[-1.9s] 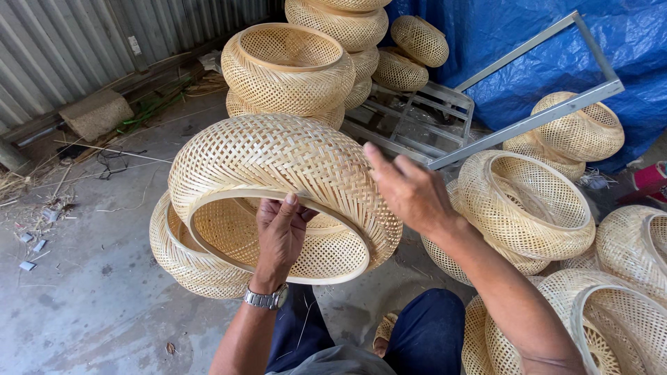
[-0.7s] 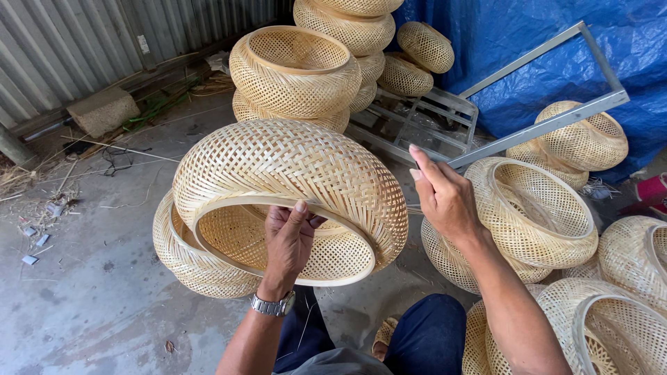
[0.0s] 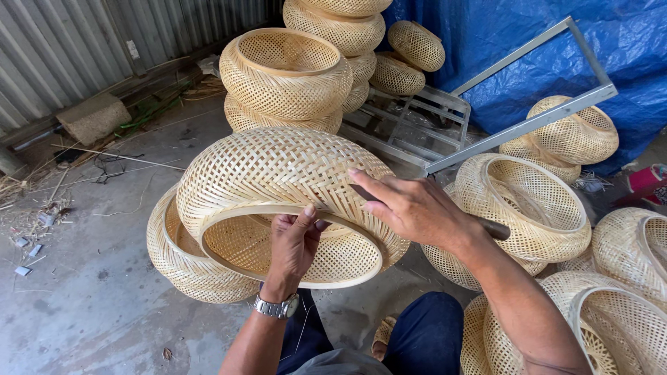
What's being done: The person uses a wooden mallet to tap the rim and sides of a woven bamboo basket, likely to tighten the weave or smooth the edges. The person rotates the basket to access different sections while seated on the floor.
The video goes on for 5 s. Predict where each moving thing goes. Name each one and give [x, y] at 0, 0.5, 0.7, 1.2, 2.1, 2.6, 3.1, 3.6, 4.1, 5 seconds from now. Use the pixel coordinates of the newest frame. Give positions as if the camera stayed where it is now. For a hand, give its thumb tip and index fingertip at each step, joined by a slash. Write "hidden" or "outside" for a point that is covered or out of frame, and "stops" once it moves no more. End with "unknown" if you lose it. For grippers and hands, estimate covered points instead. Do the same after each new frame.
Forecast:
round woven bamboo basket: [291, 204] [297, 206] [297, 206] [302, 210] [309, 200] [292, 208] [286, 203] [282, 204] [284, 208] [301, 214]
wooden-handled knife: [429, 210] [434, 208] [431, 204] [437, 228] [445, 263] [417, 254] [422, 235] [411, 231] [412, 219] [447, 215]
left hand: [308, 207]/[313, 208] [315, 209]/[322, 203] [315, 210]/[322, 203] [324, 216]/[328, 211] [269, 186]/[272, 178] [240, 198]/[251, 185] [266, 210]/[265, 194] [290, 217]/[293, 207] [309, 225]/[302, 206] [307, 228]/[308, 211]
right hand: [366, 209]/[350, 171] [359, 209]/[338, 172] [360, 206]/[342, 181] [371, 201]/[378, 134] [420, 217]/[428, 189] [390, 239]/[384, 206] [398, 224]/[400, 190] [371, 223]/[384, 185] [379, 203]/[390, 167] [362, 232]/[335, 207]

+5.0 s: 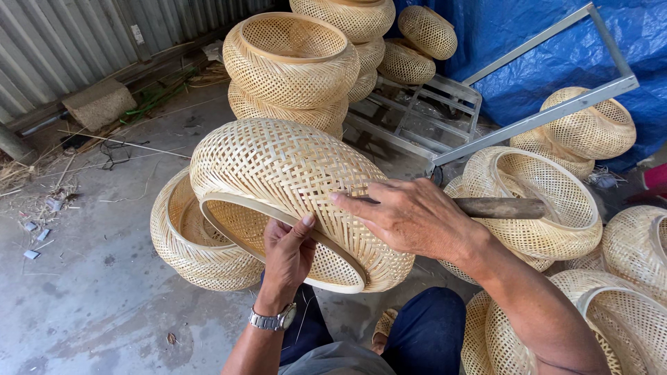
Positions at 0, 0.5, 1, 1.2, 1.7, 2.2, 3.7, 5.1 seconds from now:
round woven bamboo basket: [300, 203] [303, 206] [307, 209] [307, 210] [311, 218] [312, 223] [311, 199] [272, 186]
wooden-handled knife: [448, 205] [435, 207] [440, 197] [441, 194] [446, 179] [431, 198] hidden [414, 221]
left hand: [306, 217]/[308, 200] [307, 219]/[307, 202] [308, 224]/[309, 204] [308, 223]/[310, 204] [303, 234]/[305, 218] [302, 240]/[302, 220] [252, 149]/[273, 140] [224, 170]/[245, 154]
right hand: [361, 222]/[334, 195] [363, 193]/[342, 173] [363, 210]/[335, 167] [364, 211]/[336, 186] [375, 155]/[361, 124] [357, 208]/[331, 162] [389, 179]/[386, 151] [355, 205]/[347, 180]

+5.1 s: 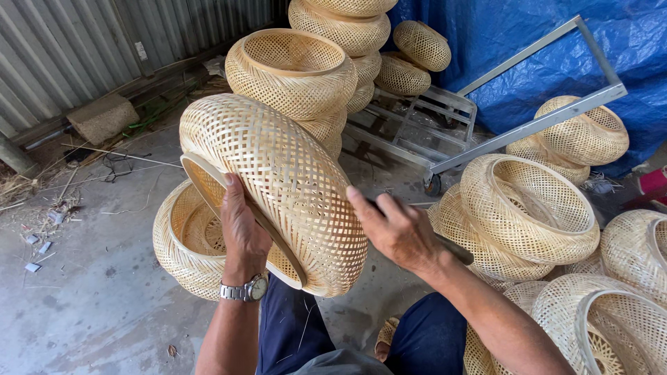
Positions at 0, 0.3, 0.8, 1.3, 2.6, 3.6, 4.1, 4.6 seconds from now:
round woven bamboo basket: [274, 194] [273, 198] [272, 205] stops
wooden-handled knife: [415, 227] [401, 234] [403, 240] [397, 237] [393, 232] [392, 235] [394, 229] [396, 225]
left hand: [227, 178]/[248, 162] [222, 187]/[241, 171] [219, 199]/[238, 181] [220, 200]/[239, 183] [226, 199]/[240, 187] [232, 201]/[243, 186] [225, 200]/[237, 184] [213, 197]/[231, 188]
right hand: [356, 211]/[348, 187] [357, 226]/[347, 191] [347, 242]/[336, 195] [340, 240]/[322, 199] [354, 227]/[344, 185] [346, 233]/[329, 202] [358, 205]/[351, 180] [360, 217]/[354, 185]

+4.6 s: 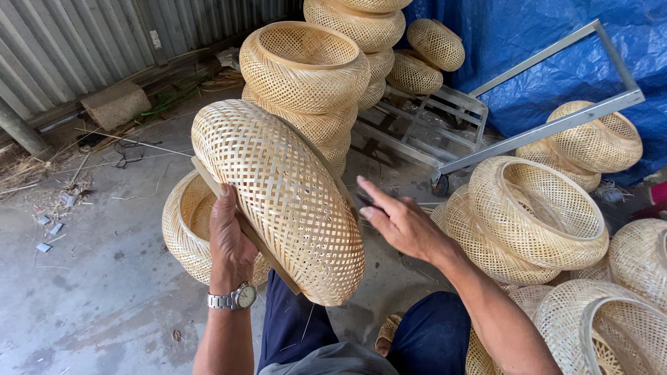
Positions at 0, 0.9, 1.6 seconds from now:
wooden-handled knife: [404, 223] [400, 262] [405, 238]
left hand: [223, 188]/[240, 179] [240, 194]/[250, 180] [240, 193]/[252, 175]
right hand: [369, 214]/[363, 181] [350, 213]/[344, 189] [362, 204]/[362, 167]

